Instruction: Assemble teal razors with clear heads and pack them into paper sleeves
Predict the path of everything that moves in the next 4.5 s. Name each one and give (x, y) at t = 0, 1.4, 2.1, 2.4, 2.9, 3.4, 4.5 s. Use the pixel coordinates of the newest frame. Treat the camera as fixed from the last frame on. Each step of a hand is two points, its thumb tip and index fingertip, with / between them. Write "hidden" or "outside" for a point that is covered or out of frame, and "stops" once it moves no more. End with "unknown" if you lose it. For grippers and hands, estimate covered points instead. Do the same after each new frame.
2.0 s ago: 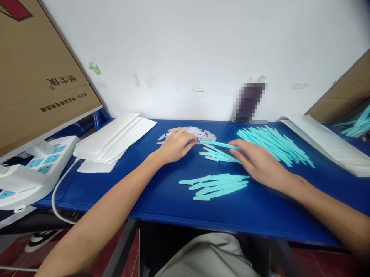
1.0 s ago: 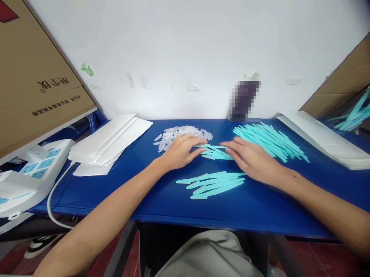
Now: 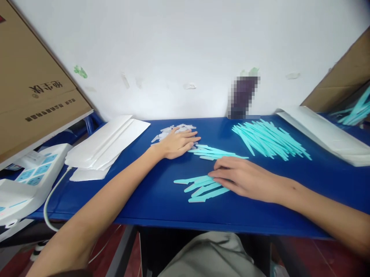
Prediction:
teal razor: hidden (212, 153) (212, 147) (211, 149) (213, 150) (215, 150) (221, 156)
left hand: (193, 144)/(200, 139) (182, 141)/(185, 140) (195, 148)/(198, 148) (201, 151)/(201, 151) (202, 150)/(201, 150) (198, 135)/(198, 132) (216, 148)/(213, 144)
right hand: (215, 179)/(209, 180) (221, 155)/(220, 155) (223, 152)/(224, 154) (221, 153)/(219, 155) (221, 154)/(220, 153) (222, 153)/(215, 149) (215, 161)/(210, 161)

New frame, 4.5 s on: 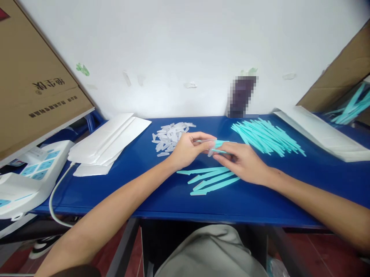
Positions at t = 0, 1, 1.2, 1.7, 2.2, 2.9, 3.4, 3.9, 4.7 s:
teal razor: (222, 152) (217, 143) (222, 146) (214, 150) hidden hidden hidden hidden hidden
teal razor: (202, 170) (202, 170) (202, 170) (202, 170) (206, 166) (216, 134) (215, 137) (211, 145) hidden
left hand: (217, 143)/(214, 140) (212, 143)/(208, 138) (218, 147)/(212, 142) (188, 119)/(176, 132) (190, 122)/(189, 136) (191, 122)/(192, 125) (199, 126)/(202, 131) (184, 140)/(190, 138) (190, 129)/(191, 128)
right hand: (216, 157)/(211, 156) (223, 147)/(217, 145) (221, 148)/(219, 145) (216, 153)/(210, 150) (218, 165)/(217, 168) (232, 142)/(220, 134) (231, 143)/(218, 137) (223, 151)/(215, 146) (224, 153)/(223, 154)

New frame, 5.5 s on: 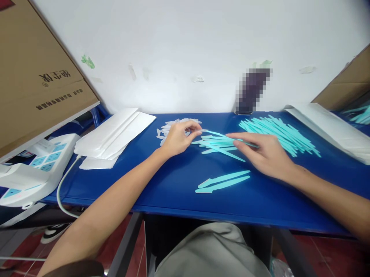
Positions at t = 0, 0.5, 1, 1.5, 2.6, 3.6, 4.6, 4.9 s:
teal razor: (224, 178) (224, 178) (224, 178) (220, 174) (225, 137) hidden hidden hidden
teal razor: (223, 185) (223, 185) (223, 185) (223, 185) (223, 185) (225, 189) (222, 137) (222, 137)
left hand: (202, 132)/(201, 132) (211, 143)/(215, 135) (188, 137)/(191, 137) (189, 135)/(194, 136) (209, 132)/(213, 136) (190, 137)/(193, 140) (208, 132)/(212, 134) (208, 133)/(212, 137)
right hand: (235, 142)/(225, 137) (227, 149)/(216, 144) (225, 172)/(217, 171) (227, 171)/(227, 174) (236, 141)/(231, 140) (225, 195)/(229, 190) (235, 142)/(234, 146) (235, 143)/(234, 146)

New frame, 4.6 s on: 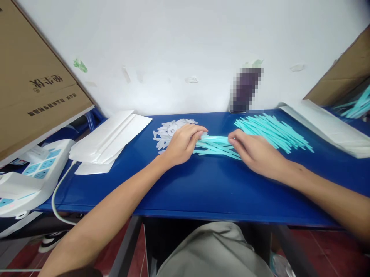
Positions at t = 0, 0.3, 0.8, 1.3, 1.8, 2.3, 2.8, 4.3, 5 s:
bundle of capped teal razors: (217, 147) (217, 147) (217, 147) (213, 147) (210, 146) (210, 140) (224, 147) (230, 139) (201, 154)
white paper sleeve: (103, 135) (103, 135) (103, 135) (103, 135) (103, 135) (103, 135) (103, 135) (103, 135) (98, 129)
left hand: (203, 132)/(208, 134) (203, 134)/(208, 137) (212, 140)/(217, 129) (184, 142)/(195, 134) (200, 143)/(208, 133) (187, 124)/(194, 119) (300, 93)/(285, 108) (249, 111)/(258, 113) (123, 120)/(102, 108)
right hand: (230, 142)/(230, 145) (230, 142)/(230, 145) (228, 144)/(224, 144) (217, 159)/(213, 134) (224, 152)/(214, 142) (221, 144)/(220, 145) (201, 145)/(217, 150) (202, 145)/(218, 147) (197, 161)/(208, 165)

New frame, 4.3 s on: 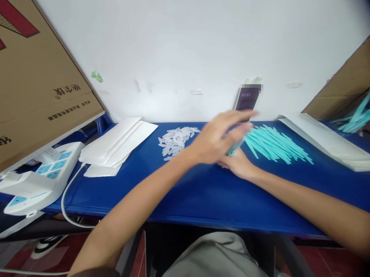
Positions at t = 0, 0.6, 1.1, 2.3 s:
bundle of capped teal razors: (234, 148) (209, 159) hidden (210, 159)
white paper sleeve: (111, 140) (107, 134) (147, 108) (164, 129)
left hand: (250, 125)/(258, 126) (132, 126)/(112, 114) (139, 76)/(174, 91) (152, 116)/(174, 116)
right hand: (206, 152)/(221, 154) (202, 167)/(211, 171) unknown

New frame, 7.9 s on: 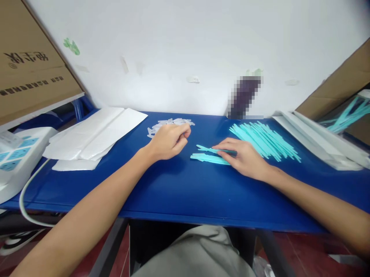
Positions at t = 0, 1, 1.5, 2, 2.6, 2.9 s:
left hand: (182, 138)/(183, 141) (192, 140)/(192, 142) (196, 148)/(197, 148) (197, 145)/(198, 145) stops
right hand: (218, 152)/(211, 152) (218, 158)/(214, 160) (217, 161)/(210, 159) (215, 171)/(205, 163) (216, 168)/(207, 161) (220, 158)/(211, 151)

